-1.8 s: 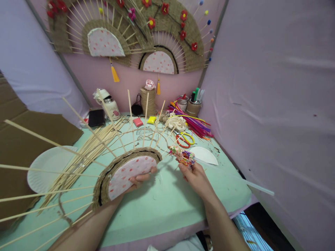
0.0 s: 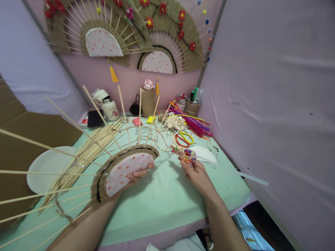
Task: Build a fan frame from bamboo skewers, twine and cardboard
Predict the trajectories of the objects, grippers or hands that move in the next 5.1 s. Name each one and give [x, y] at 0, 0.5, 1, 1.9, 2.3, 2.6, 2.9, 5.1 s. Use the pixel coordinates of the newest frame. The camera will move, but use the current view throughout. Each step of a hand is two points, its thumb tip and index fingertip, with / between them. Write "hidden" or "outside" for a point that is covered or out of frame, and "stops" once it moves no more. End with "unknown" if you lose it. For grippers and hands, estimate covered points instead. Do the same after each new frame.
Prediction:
cardboard fan frame with skewers and twine: [119, 164] [140, 159] [126, 163] [123, 160] [121, 161] [124, 160] [124, 161] [119, 160]
floral-patterned hot glue gun: [186, 155] [186, 141] [173, 138] [171, 140] [171, 141] [172, 142] [171, 141] [212, 153]
left hand: [143, 167]/[147, 165] [152, 146]/[155, 141] [141, 148]/[147, 149] [137, 152]/[146, 147] [137, 152]/[147, 147] [139, 153]/[147, 151] [139, 153]/[148, 147] [138, 157]/[147, 154]
right hand: [182, 161]/[180, 162] [183, 143]/[182, 147] [172, 139]/[171, 143] [169, 143]/[169, 146] [170, 143]/[170, 147] [169, 143]/[169, 148] [169, 143]/[170, 149] [168, 143]/[169, 146]

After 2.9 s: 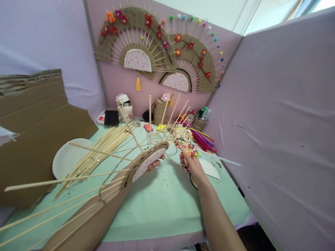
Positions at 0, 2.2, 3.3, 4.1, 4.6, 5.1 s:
cardboard fan frame with skewers and twine: [141, 160] [138, 159] hidden [136, 160] [136, 162] [141, 170]
floral-patterned hot glue gun: [188, 149] [218, 166] stops
right hand: [183, 151]/[182, 157] [182, 150]/[181, 153] [182, 156]/[181, 151] [196, 156]/[191, 149] [211, 141]/[200, 138] [200, 145]/[196, 147]

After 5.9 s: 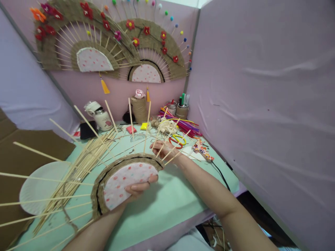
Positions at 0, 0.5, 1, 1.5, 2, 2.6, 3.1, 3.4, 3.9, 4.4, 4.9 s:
cardboard fan frame with skewers and twine: [124, 169] [120, 149] [123, 153] [125, 155] [126, 155] [125, 155] [126, 156] [127, 155] [127, 154] [145, 127] [135, 101]
left hand: [146, 175]/[148, 172] [144, 154]/[141, 153] [144, 156]/[143, 155] [144, 157]/[146, 153] [144, 157]/[148, 152] [144, 158]/[145, 154] [146, 158]/[148, 153] [147, 159]/[147, 156] [145, 158]/[147, 154] [149, 159]/[151, 155] [152, 121]/[130, 93]
right hand: [152, 145]/[152, 149] [166, 134]/[167, 133] [164, 137]/[164, 137] [164, 137]/[165, 139] stops

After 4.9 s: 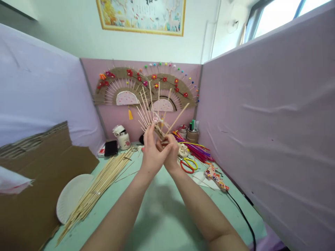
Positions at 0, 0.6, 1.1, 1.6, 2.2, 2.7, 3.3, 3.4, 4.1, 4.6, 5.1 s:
cardboard fan frame with skewers and twine: [157, 129] [141, 135] [136, 130] [131, 132] [130, 133] [131, 134] [137, 133] [140, 136] [155, 160] [156, 170] [156, 169]
left hand: [169, 144]/[155, 124] [130, 137]/[130, 129] [130, 133]/[131, 128] [129, 135]/[120, 126] [122, 136]/[122, 129] [116, 135]/[121, 128] [142, 139]/[139, 129] [145, 140]/[145, 132] [158, 175]/[167, 169] [160, 186]/[167, 181] [160, 184]/[166, 182]
right hand: [160, 140]/[161, 141] [143, 144]/[143, 144] [130, 131]/[128, 131] [131, 130]/[128, 128] [126, 130]/[124, 129] [130, 129]/[127, 128] [138, 130]/[138, 129] [141, 132]/[142, 130] [178, 177]/[180, 178] [193, 191]/[190, 188] [220, 181]/[223, 176]

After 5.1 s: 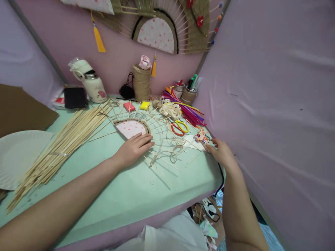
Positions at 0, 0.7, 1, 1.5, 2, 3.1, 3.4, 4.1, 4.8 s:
floral-patterned hot glue gun: [205, 139] [230, 127] [232, 126] [190, 145] [172, 152] [169, 153] [169, 153] [170, 153] [212, 138]
white paper semicircle: [194, 142] [209, 132] [202, 153] stops
right hand: [207, 144]/[210, 140] [223, 133]/[231, 128] [225, 132]/[226, 130] [188, 154]/[197, 161] [172, 159]/[188, 164] [171, 159]/[184, 165] [171, 159]/[186, 164] [171, 159]/[186, 164] [209, 148]/[208, 147]

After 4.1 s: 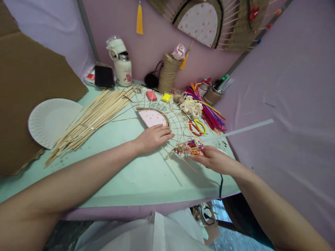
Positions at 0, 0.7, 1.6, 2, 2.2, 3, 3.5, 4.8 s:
cardboard fan frame with skewers and twine: [160, 121] [161, 120] [162, 120] [161, 120] [161, 120] [161, 121] [167, 112] [180, 58]
floral-patterned hot glue gun: [190, 149] [234, 144] [228, 157] stops
left hand: [166, 138]/[174, 135] [166, 137]/[173, 136] [167, 138]/[174, 136] [168, 139]/[174, 136] [168, 139]/[174, 136] [168, 139]/[175, 138] [167, 124]/[176, 122] [168, 69]/[170, 68]
right hand: [190, 155]/[204, 163] [229, 153]/[226, 152] [180, 149]/[178, 148] [176, 148]/[177, 148] [177, 147]/[178, 148] [185, 146]/[181, 146] [214, 147]/[215, 144] [182, 56]/[183, 49]

